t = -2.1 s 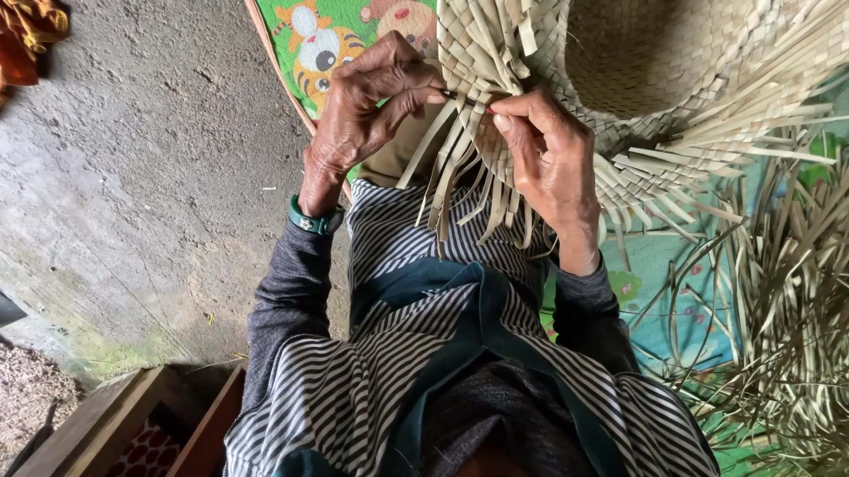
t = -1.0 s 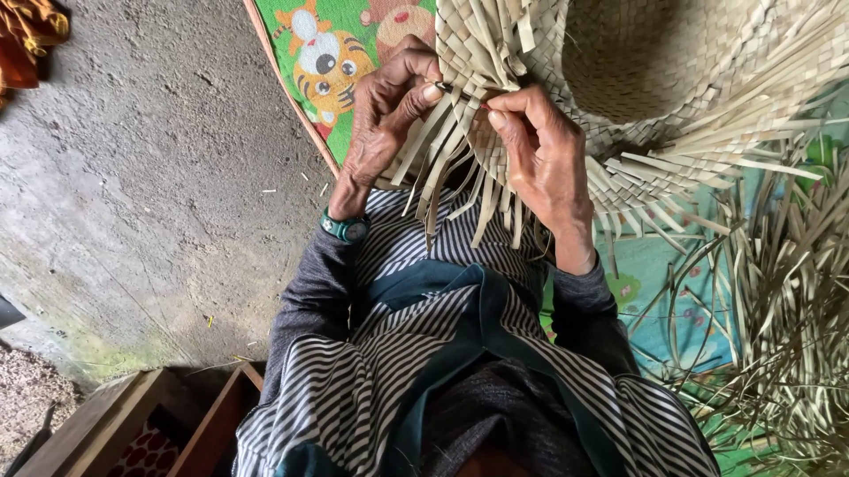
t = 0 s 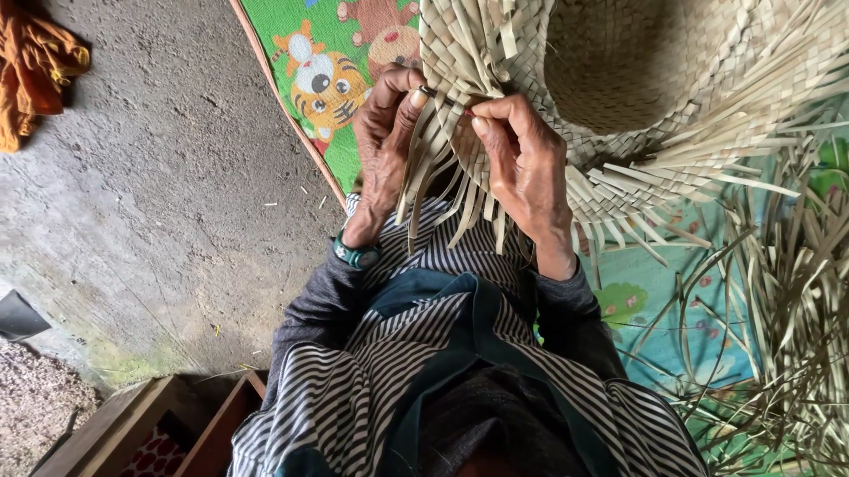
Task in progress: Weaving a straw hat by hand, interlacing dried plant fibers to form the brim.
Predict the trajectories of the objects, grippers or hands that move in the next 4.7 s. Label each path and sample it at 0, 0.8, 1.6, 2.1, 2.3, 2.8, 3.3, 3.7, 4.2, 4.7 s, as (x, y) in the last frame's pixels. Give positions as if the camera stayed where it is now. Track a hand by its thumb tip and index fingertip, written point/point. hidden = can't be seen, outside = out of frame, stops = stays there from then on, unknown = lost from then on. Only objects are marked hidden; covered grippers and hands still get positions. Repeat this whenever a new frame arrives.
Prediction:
small dark metal weaving pin: (448, 102) (453, 101) (455, 104) (460, 95) (464, 92) (466, 95) stops
left hand: (426, 99)/(429, 89) (422, 93)/(421, 91) (429, 99)/(425, 94) (432, 84)/(431, 79) (438, 88)/(429, 78) (437, 88)/(430, 73) (485, 75)/(446, 47) (455, 88)/(436, 23) (471, 132)/(466, 89) (456, 79)/(458, 93)
right hand: (476, 123)/(481, 119) (477, 122)/(481, 114) (481, 123)/(484, 119) (484, 119)/(489, 111) (486, 117)/(491, 109) (486, 118)/(494, 111) (491, 116)/(494, 106) (492, 123)/(488, 101) (494, 120)/(492, 93) (481, 120)/(489, 106)

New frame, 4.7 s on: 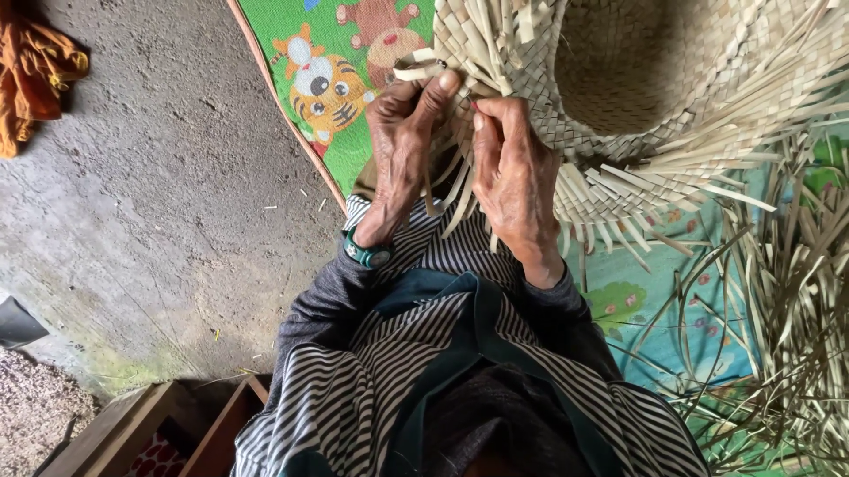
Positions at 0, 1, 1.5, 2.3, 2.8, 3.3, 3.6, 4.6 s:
small dark metal weaving pin: (468, 98) (464, 102) (470, 108) (467, 106) (472, 112) (477, 122) (481, 119) (489, 137)
left hand: (452, 81)/(454, 95) (434, 69)/(444, 68) (455, 98)/(454, 126) (447, 83)/(446, 114) (448, 84)/(446, 109) (436, 78)/(437, 90) (455, 103)/(425, 124) (452, 85)/(434, 111)
right hand: (478, 121)/(486, 107) (478, 139)/(468, 94) (479, 129)/(482, 108) (474, 130)/(472, 96) (481, 146)/(475, 98) (493, 150)/(483, 107) (486, 139)/(480, 98) (506, 171)/(486, 121)

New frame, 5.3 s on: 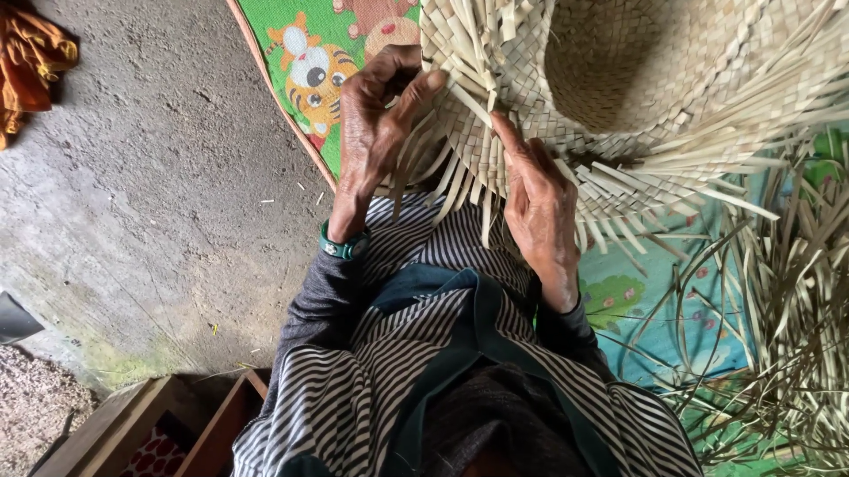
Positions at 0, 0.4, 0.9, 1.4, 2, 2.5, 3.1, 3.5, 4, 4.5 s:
partly woven straw hat: (616, 90) (613, 91) (611, 93) (624, 88) (610, 89) (596, 91) (581, 71) stops
small dark metal weaving pin: (499, 136) (498, 138) (495, 151) (518, 152) hidden hidden hidden hidden (534, 39) (535, 31)
left hand: (439, 81)/(433, 74) (445, 84)/(435, 92) (440, 73)/(431, 84) (445, 73)/(441, 96) (425, 69)/(428, 99) (419, 91)/(417, 62) (416, 83)/(405, 104) (417, 88)/(402, 105) stops
right hand: (509, 164)/(493, 118) (513, 171)/(494, 120) (505, 178)/(492, 133) (522, 166)/(524, 156) (495, 196)/(498, 210) (541, 142)/(552, 119) (553, 109)/(553, 86) (542, 82)/(573, 42) (517, 57)/(517, 31) (522, 43)/(521, 33)

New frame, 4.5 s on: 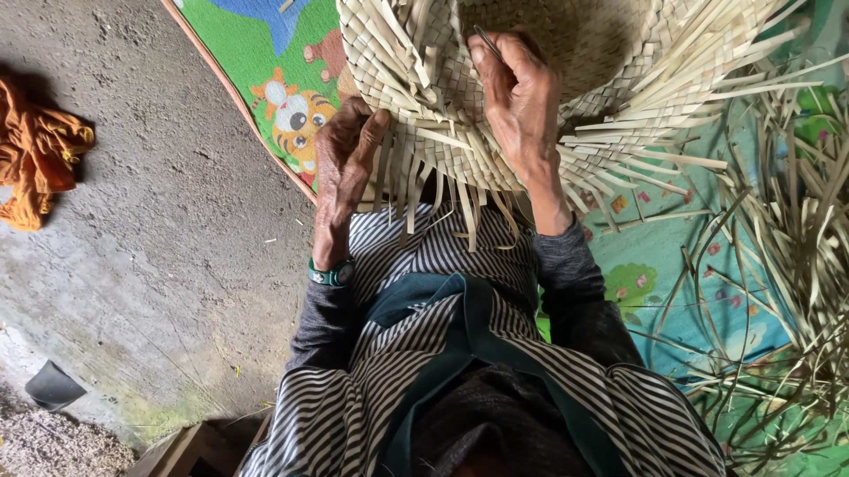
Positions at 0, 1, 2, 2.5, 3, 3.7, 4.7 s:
partly woven straw hat: (539, 73) (532, 78) (505, 87) (510, 86) (511, 82) (512, 86) (492, 92)
small dark metal weaving pin: (487, 42) (505, 98) (482, 82) (469, 73) (472, 78) (514, 29) hidden
left hand: (387, 118)/(382, 131) (381, 103)/(386, 106) (348, 104)/(351, 111) (359, 108)/(364, 105) (396, 145)/(379, 133) (371, 125)/(363, 121) (340, 125)/(329, 123)
right hand: (477, 56)/(474, 47) (481, 100)/(478, 99) (452, 84)/(463, 46) (460, 64)/(465, 47) (492, 65)/(490, 51) (481, 57)/(480, 20) (561, 139)/(561, 122)

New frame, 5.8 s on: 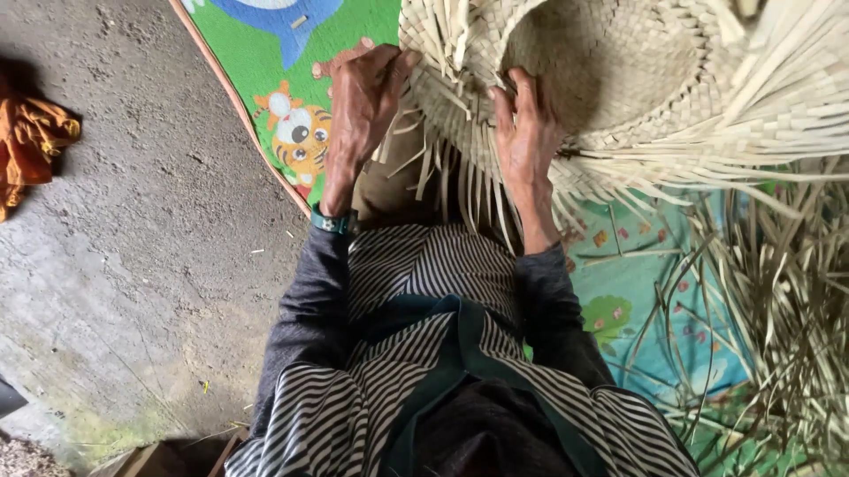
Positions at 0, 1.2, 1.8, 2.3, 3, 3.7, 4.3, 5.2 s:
partly woven straw hat: (604, 86) (559, 44) (559, 50) (562, 52) (560, 55) (558, 51) (554, 65) (569, 59)
small dark metal weaving pin: hidden hidden (431, 118) (422, 115) (424, 113) (424, 115) (436, 144) (424, 120)
left hand: (412, 58)/(401, 90) (393, 110)/(385, 92) (399, 138)/(400, 111) (386, 114)/(396, 105) (394, 118)/(406, 104) (401, 123)/(407, 113) (368, 92)/(372, 93) (400, 119)/(393, 100)
right hand: (494, 92)/(511, 73) (493, 137)/(487, 124) (448, 128)/(438, 115) (433, 136)/(423, 119) (436, 128)/(426, 112) (427, 127)/(418, 113) (446, 153)/(430, 137) (454, 155)/(432, 120)

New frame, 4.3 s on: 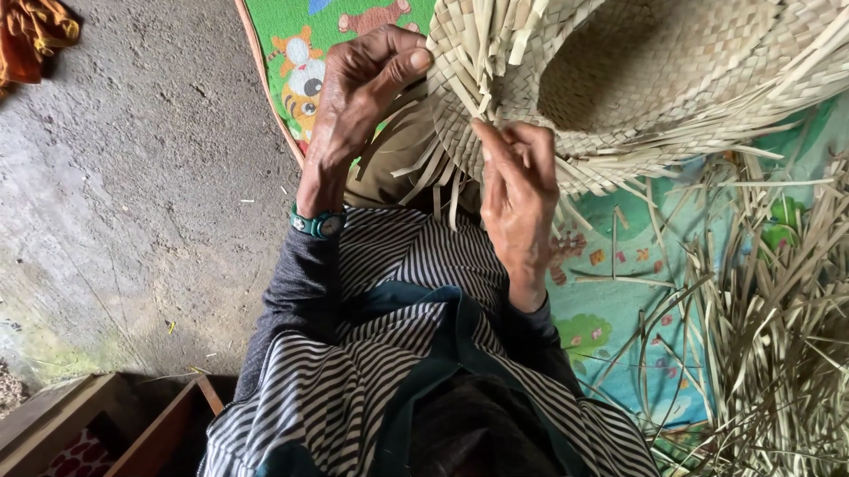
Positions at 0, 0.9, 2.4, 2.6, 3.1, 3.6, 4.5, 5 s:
small dark metal weaving pin: (478, 133) (469, 105) (489, 124) (483, 117) (474, 111) (468, 113) (473, 118) (467, 110)
left hand: (428, 62)/(430, 64) (453, 98)/(447, 76) (458, 118)/(412, 124) (448, 115)/(427, 133) (436, 112)/(418, 135) (440, 111)/(436, 130) (449, 113)/(430, 137) (448, 110)/(434, 137)
right hand: (484, 144)/(474, 123) (488, 147)/(480, 106) (504, 142)/(498, 127) (500, 141)/(498, 123) (511, 145)/(488, 119) (508, 132)/(488, 117) (503, 139)/(496, 124) (490, 133)/(494, 126)

